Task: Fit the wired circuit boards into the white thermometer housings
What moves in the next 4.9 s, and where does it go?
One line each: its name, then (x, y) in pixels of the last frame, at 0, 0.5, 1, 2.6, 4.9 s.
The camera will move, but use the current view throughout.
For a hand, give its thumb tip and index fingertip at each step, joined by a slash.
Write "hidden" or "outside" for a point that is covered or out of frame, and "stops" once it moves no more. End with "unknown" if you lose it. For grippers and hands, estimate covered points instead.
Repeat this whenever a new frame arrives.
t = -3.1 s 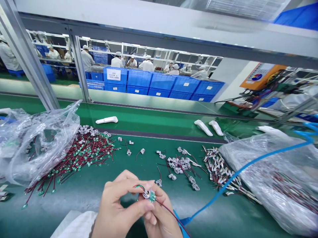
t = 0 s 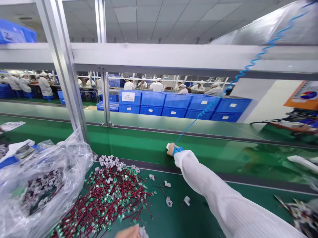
white thermometer housing: (169, 147) outside hidden outside (194, 156)
right hand: (164, 144)/(166, 143) outside/(171, 208) outside outside outside

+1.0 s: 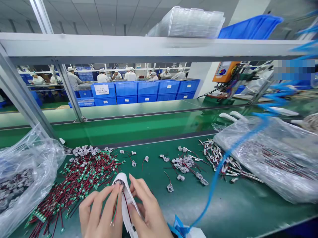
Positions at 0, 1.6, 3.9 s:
white thermometer housing: (128, 206) (136, 213) (146, 124)
left hand: (117, 188)/(120, 186) (124, 181)/(125, 184) (106, 149)/(106, 148)
right hand: (130, 203)/(123, 176) (137, 199)/(127, 178) (172, 170)/(171, 173)

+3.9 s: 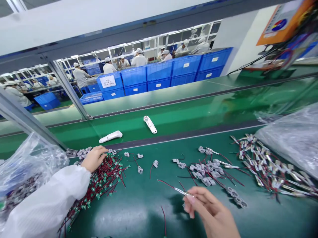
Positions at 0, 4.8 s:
white thermometer housing: (111, 137) (189, 123)
left hand: (107, 154)/(109, 152) (189, 132)/(185, 127)

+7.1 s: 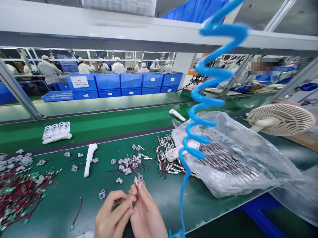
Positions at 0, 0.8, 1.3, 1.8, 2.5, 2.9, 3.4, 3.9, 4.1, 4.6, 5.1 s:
white thermometer housing: (89, 159) (89, 159) (89, 159) (89, 159) (89, 159) (89, 159) (89, 159) (93, 157) (92, 165) (76, 197) (75, 204)
grey plastic holder with wired metal sensor: (134, 195) (85, 189) (78, 200) (99, 209) (100, 216) (101, 208) (58, 214) (20, 179) (30, 168) (45, 169) (46, 177)
left hand: (128, 208)/(134, 198) (85, 187)/(92, 183) (71, 197)/(83, 191) (93, 211)/(93, 204) (94, 217)/(99, 209) (94, 213)/(105, 199) (59, 211)/(69, 211) (51, 175)/(54, 175) (61, 165)/(65, 165) (70, 164)/(72, 165) (72, 167)/(76, 164)
right hand: (141, 184)/(138, 186) (122, 202)/(118, 195) unknown

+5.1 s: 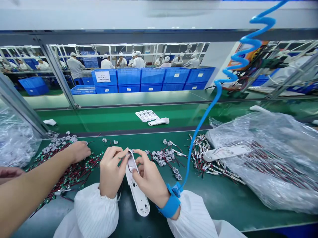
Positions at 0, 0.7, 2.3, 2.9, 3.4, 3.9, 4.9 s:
white thermometer housing: (137, 184) (136, 194) (132, 118) (137, 117) stops
grey plastic holder with wired metal sensor: (129, 156) (127, 165) (132, 109) (141, 112) stops
white thermometer housing: (159, 122) (159, 122) hidden (182, 108) (135, 167) (139, 171) (148, 166)
left hand: (127, 153)/(131, 150) (126, 162)/(129, 164) (128, 113)/(127, 113) (128, 112)/(127, 111) (128, 110)/(128, 110) (152, 138)/(153, 140) (148, 155)/(142, 152)

